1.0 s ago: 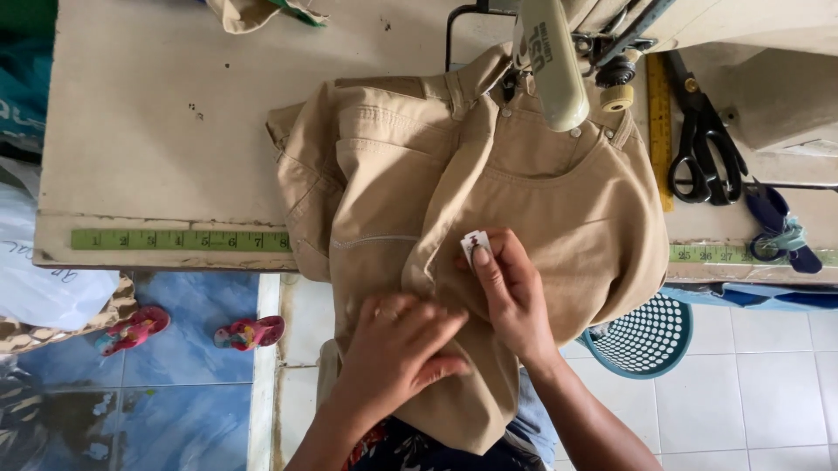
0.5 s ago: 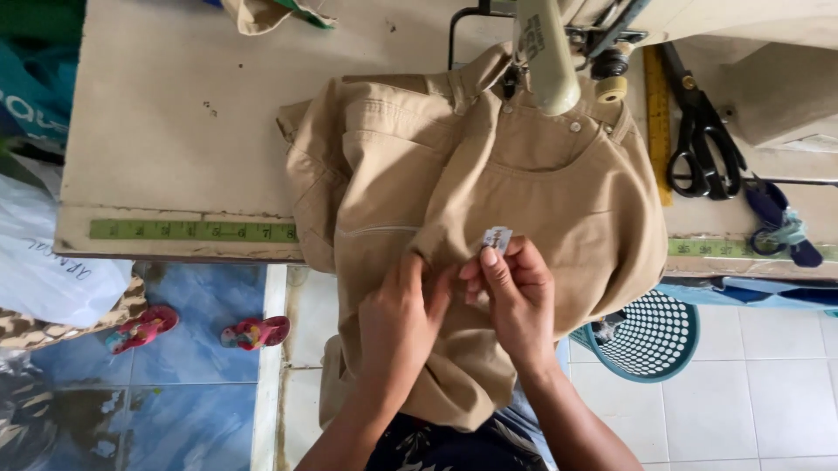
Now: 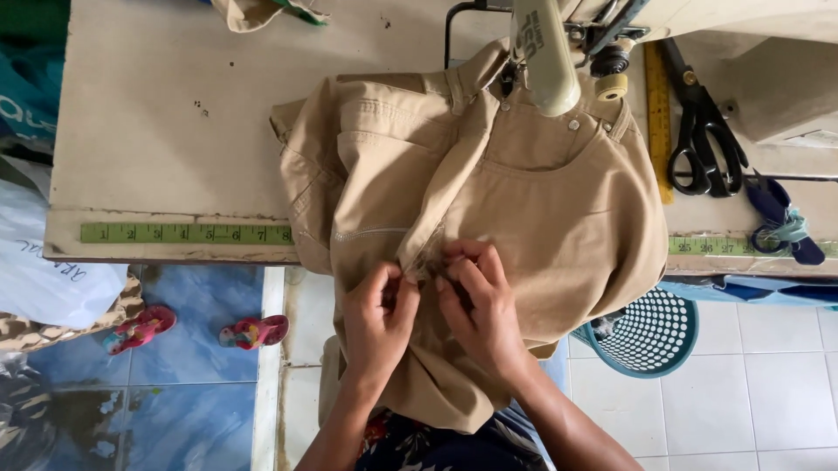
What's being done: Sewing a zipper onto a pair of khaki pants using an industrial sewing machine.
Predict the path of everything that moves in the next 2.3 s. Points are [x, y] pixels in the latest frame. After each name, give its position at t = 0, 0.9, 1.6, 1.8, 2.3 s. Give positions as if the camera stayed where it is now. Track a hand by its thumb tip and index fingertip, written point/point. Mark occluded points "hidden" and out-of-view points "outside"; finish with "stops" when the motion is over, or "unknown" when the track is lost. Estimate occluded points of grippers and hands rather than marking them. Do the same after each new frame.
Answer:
khaki pants: [465, 225] [457, 226] [458, 241] stops
razor blade: [445, 271] [430, 280] [426, 309] [425, 316] [429, 325]
left hand: [408, 276]/[409, 292] [372, 283]/[367, 296] [367, 315]/[376, 333] [362, 317]/[375, 341] [372, 328]/[376, 351]
right hand: [438, 278]/[451, 282] [429, 294]/[436, 297] [425, 312]/[434, 320] [419, 319]/[416, 318] [428, 328]/[430, 331]

